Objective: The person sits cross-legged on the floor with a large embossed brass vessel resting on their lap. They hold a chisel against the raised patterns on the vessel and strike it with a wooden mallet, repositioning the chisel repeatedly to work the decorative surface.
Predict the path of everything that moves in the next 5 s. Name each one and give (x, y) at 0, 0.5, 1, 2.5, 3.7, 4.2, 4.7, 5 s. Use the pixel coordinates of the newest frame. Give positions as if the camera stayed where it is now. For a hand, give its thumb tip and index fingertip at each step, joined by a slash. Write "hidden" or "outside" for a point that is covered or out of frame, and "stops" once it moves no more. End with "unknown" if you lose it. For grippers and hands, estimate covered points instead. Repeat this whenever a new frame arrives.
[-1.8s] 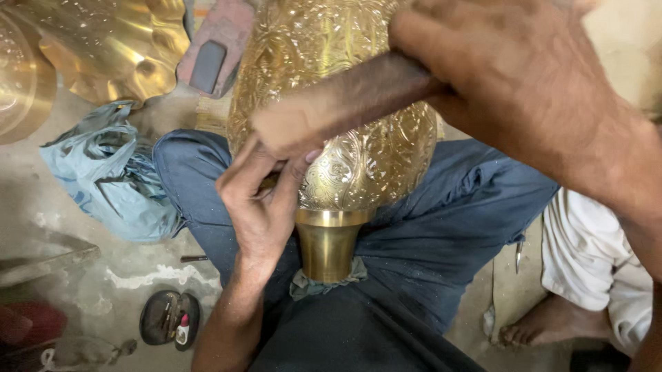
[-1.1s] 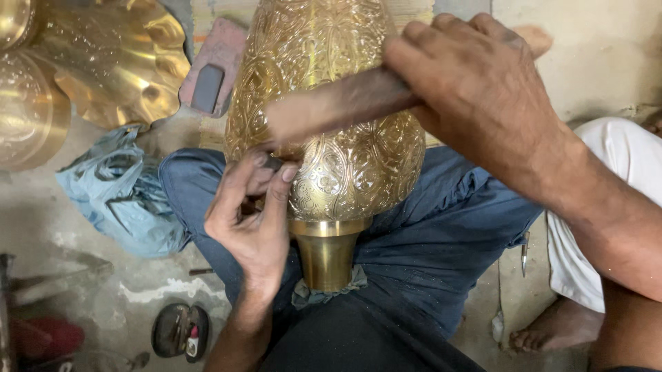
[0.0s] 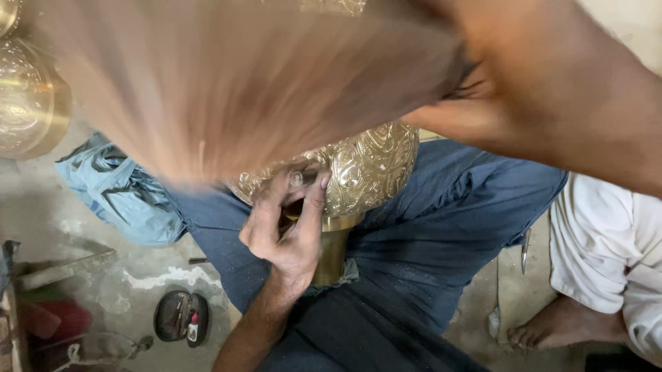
wooden mallet: (331, 67) (350, 55) (377, 43) (458, 51) (425, 114) (433, 125) (375, 147) (458, 98)
small metal chisel: (302, 178) (302, 176) (304, 174) (320, 174) hidden hidden (220, 136) (351, 155)
large embossed brass vessel: (346, 160) (346, 160) (346, 160) (346, 160) (346, 160) (346, 160) (346, 160) (318, 109)
left hand: (320, 179)/(292, 166) (318, 179)/(294, 165) (320, 175)/(297, 158) (332, 181)/(311, 158) (327, 195)/(315, 184) (333, 191)/(327, 176) (227, 137)/(204, 108) (349, 179)/(358, 146)
right hand: (398, 83)/(383, 56) (391, 99)/(368, 35) (405, 101)/(396, 50) (422, 91)/(446, 76) (452, 103)/(446, 92) (448, 123)/(440, 87) (339, 190)/(390, 124) (417, 139)/(471, 108)

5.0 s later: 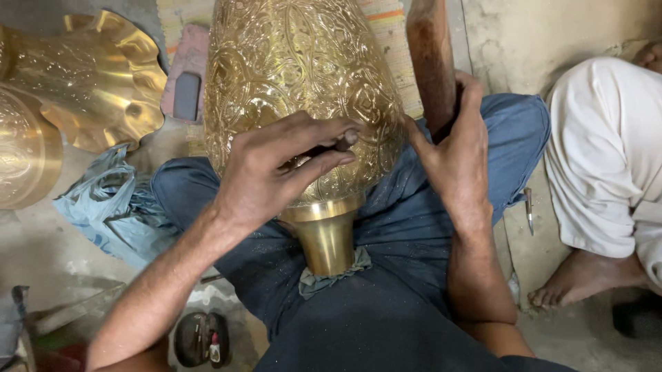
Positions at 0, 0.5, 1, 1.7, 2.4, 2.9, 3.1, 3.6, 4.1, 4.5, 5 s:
wooden mallet: (434, 72) (422, 121) (407, 151) (524, 120) (427, 142) (423, 146) (510, 113) (518, 129) (526, 139) (431, 150) (430, 158)
small metal chisel: (341, 142) (342, 156) (345, 154) (349, 151) (346, 154) (349, 154) (359, 149) (362, 150) (367, 152) (358, 157) (359, 160)
left hand: (343, 166)/(346, 132) (332, 176)/(340, 148) (332, 175)/(343, 146) (336, 175)/(345, 145) (340, 174)/(349, 146) (345, 172)/(356, 146) (344, 171)/(361, 139) (343, 173)/(362, 138) (346, 175)/(367, 140) (346, 175)/(364, 150) (346, 177)/(366, 148)
right hand: (402, 119)/(448, 80) (416, 130)/(443, 92) (429, 142)/(427, 128) (445, 128)/(464, 113) (444, 143)/(447, 126) (441, 158)/(439, 137) (433, 140)/(437, 144) (451, 136)/(469, 130) (463, 125)/(483, 121) (436, 138)/(445, 131) (431, 147)/(433, 141)

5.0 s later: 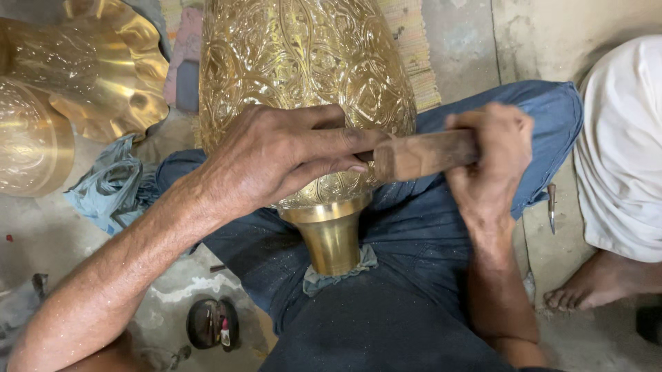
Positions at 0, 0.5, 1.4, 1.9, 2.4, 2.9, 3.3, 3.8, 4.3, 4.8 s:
wooden mallet: (445, 151) (444, 156) (543, 165) (527, 169) (458, 170) (459, 180) (459, 175) (528, 114) (546, 118) (509, 129)
small metal chisel: (365, 156) (369, 160) (382, 163) (385, 169) (388, 176) (393, 186) (396, 196) (364, 227) (332, 258) (300, 290)
left hand: (351, 175)/(374, 144) (350, 176)/(379, 147) (347, 168)/(384, 145) (352, 177)/(385, 158) (358, 189)/(389, 177) (365, 202)/(403, 180) (372, 194)/(414, 193) (364, 349)/(377, 351) outside/(360, 363) (313, 296)/(311, 248)
right hand: (446, 139)/(449, 133) (444, 130)/(455, 135) (470, 118)/(504, 108) (462, 126)/(515, 112) (456, 130)/(469, 136) (460, 131)/(473, 139) (445, 132)/(456, 130) (464, 113)/(475, 120) (475, 121)/(490, 121) (459, 129)/(476, 128)

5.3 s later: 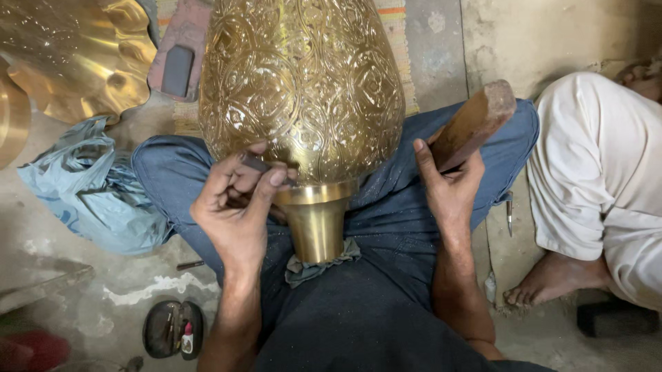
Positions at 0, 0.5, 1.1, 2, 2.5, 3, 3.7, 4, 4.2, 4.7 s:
wooden mallet: (468, 129) (441, 126) (393, 134) (409, 93) (430, 92) (449, 87) (450, 87) (431, 99) (489, 88) (450, 92)
small metal chisel: (264, 168) (267, 151) (275, 135) (332, 117) (334, 112) (336, 110) (340, 113) (334, 113) (337, 118) (340, 114)
left hand: (277, 172)/(255, 146) (282, 159)/(257, 130) (289, 141)/(263, 108) (334, 136)/(331, 102) (338, 135)/(332, 100) stops
right hand: (419, 142)/(433, 141) (402, 134)/(419, 123) (377, 143)/(391, 129) (420, 108)/(429, 78) (448, 113)/(465, 92) (437, 113)/(462, 92) (428, 108)/(459, 78) (444, 108)/(469, 94) (445, 98)/(478, 74) (435, 112)/(466, 96)

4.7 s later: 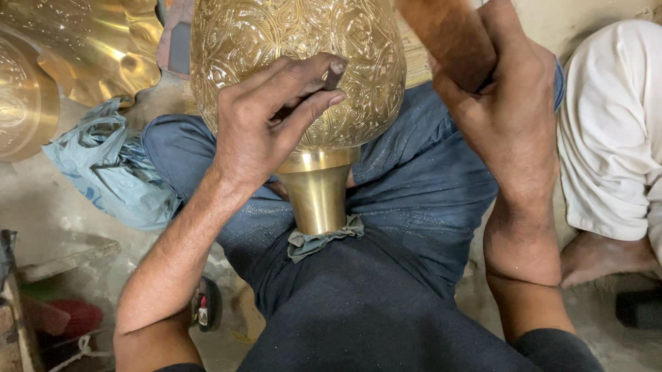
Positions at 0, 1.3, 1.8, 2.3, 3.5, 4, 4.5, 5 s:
wooden mallet: (455, 43) (460, 49) (470, 44) (483, 43) (490, 48) (420, 72) (431, 69) (441, 62)
right hand: (440, 69)/(472, 45) (448, 71)/(473, 34) (446, 78)/(473, 41) (447, 72)/(470, 32) (445, 58)/(475, 45) (447, 87)/(460, 70) (451, 82)/(471, 66) (444, 91)/(468, 71)

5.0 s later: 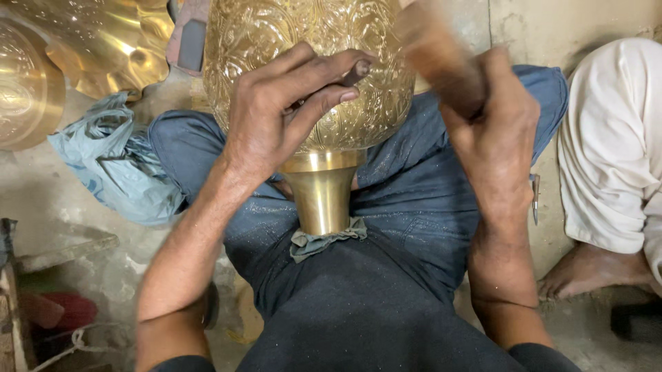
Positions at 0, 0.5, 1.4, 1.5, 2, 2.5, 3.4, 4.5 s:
wooden mallet: (450, 70) (434, 50) (425, 23) (426, 34) (423, 34) (423, 29) (421, 37) (425, 40)
small metal chisel: (355, 74) (309, 83) (309, 79) (314, 91) (314, 87) (314, 83) hidden (319, 86)
left hand: (346, 99)/(343, 62) (323, 100)/(299, 71) (324, 97)/(301, 64) (324, 97)/(300, 65) (324, 98)/(306, 72) (325, 97)/(305, 67) (324, 96)/(311, 76) (326, 97)/(311, 78)
right hand: (452, 100)/(477, 81) (438, 59)/(437, 21) (497, 59)/(491, 22) (495, 58)/(489, 21) (487, 60)/(479, 23) (479, 57)/(468, 18) (482, 63)/(471, 22) (475, 55)/(462, 22)

